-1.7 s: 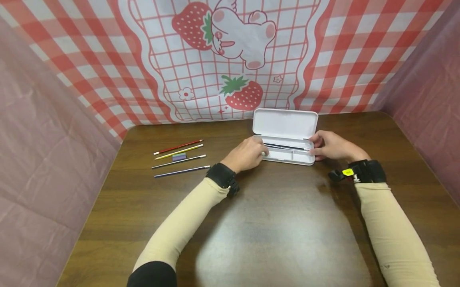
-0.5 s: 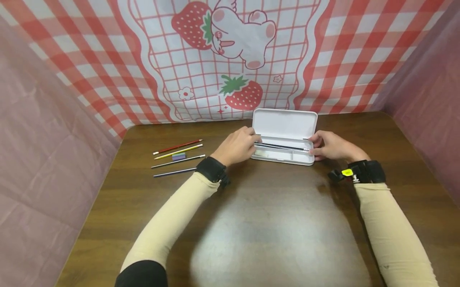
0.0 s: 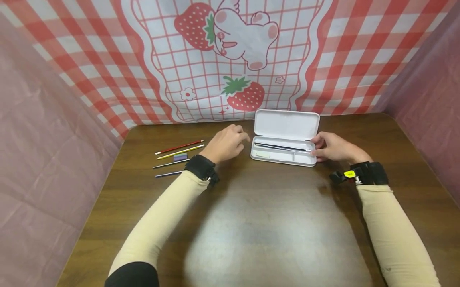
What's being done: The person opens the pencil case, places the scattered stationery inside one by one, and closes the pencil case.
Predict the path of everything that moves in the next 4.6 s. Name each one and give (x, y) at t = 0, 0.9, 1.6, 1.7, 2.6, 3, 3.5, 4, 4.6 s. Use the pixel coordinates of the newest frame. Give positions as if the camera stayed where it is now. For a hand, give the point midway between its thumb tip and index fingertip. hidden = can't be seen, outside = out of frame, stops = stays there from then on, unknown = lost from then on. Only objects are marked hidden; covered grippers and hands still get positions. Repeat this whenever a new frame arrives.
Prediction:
left hand: (248, 142) (222, 139) (197, 144) (193, 144) (182, 146) (179, 148) stops

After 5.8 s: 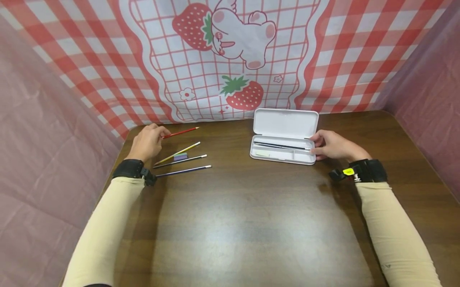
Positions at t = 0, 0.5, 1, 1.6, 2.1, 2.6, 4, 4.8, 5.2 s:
red pencil: (175, 135) (178, 134) (189, 133) (204, 132) (212, 131) (224, 132) (255, 135) (276, 139) (280, 141)
left hand: (169, 137) (174, 137) (185, 135) (200, 134) (207, 132) (219, 131) (251, 135) (269, 138) (274, 138)

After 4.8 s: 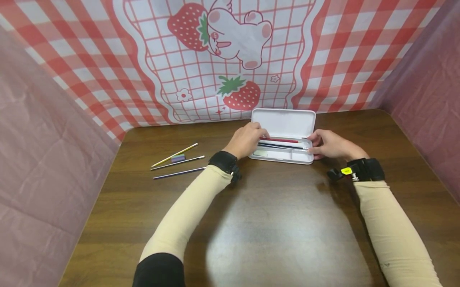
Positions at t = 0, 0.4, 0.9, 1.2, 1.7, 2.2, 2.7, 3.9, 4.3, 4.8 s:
red pencil: (274, 139) (277, 141) (281, 142) stops
left hand: (267, 138) (271, 138) (275, 140) (275, 141) (274, 142) (274, 142) (278, 138) (259, 134) (251, 135) (237, 133)

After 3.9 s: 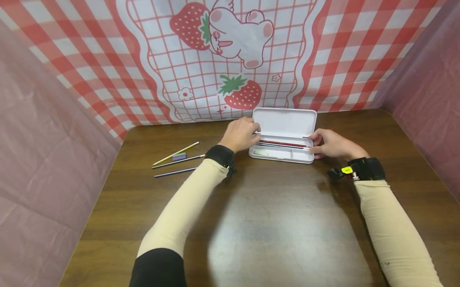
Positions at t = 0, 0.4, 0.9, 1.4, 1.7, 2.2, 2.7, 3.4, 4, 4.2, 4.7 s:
left hand: (260, 133) (252, 134) (238, 132) (224, 132) (215, 132) (202, 134) (187, 136) (180, 138) (179, 145) (180, 148) (180, 152)

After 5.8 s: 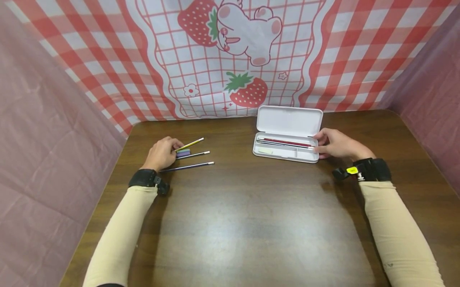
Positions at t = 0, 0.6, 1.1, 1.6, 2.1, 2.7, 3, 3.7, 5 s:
yellow pencil: (181, 148) (180, 147) (177, 140) (175, 134) (178, 132) (190, 134) (196, 134) (211, 134) (239, 133)
left hand: (183, 150) (182, 149) (177, 142) (175, 135) (178, 133) (192, 134) (198, 135) (212, 134) (241, 132)

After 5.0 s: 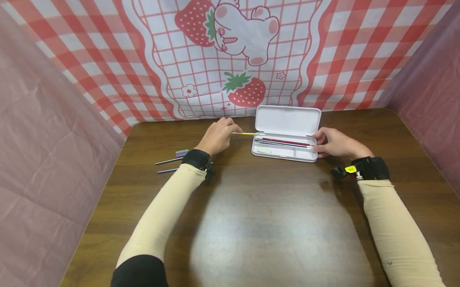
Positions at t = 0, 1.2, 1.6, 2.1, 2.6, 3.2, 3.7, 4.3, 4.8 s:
yellow pencil: (237, 133) (270, 135) (278, 135) (283, 137) (285, 140) stops
left hand: (240, 132) (266, 134) (274, 136) (281, 138) (283, 139) (285, 141) (284, 141) (285, 140) (285, 136)

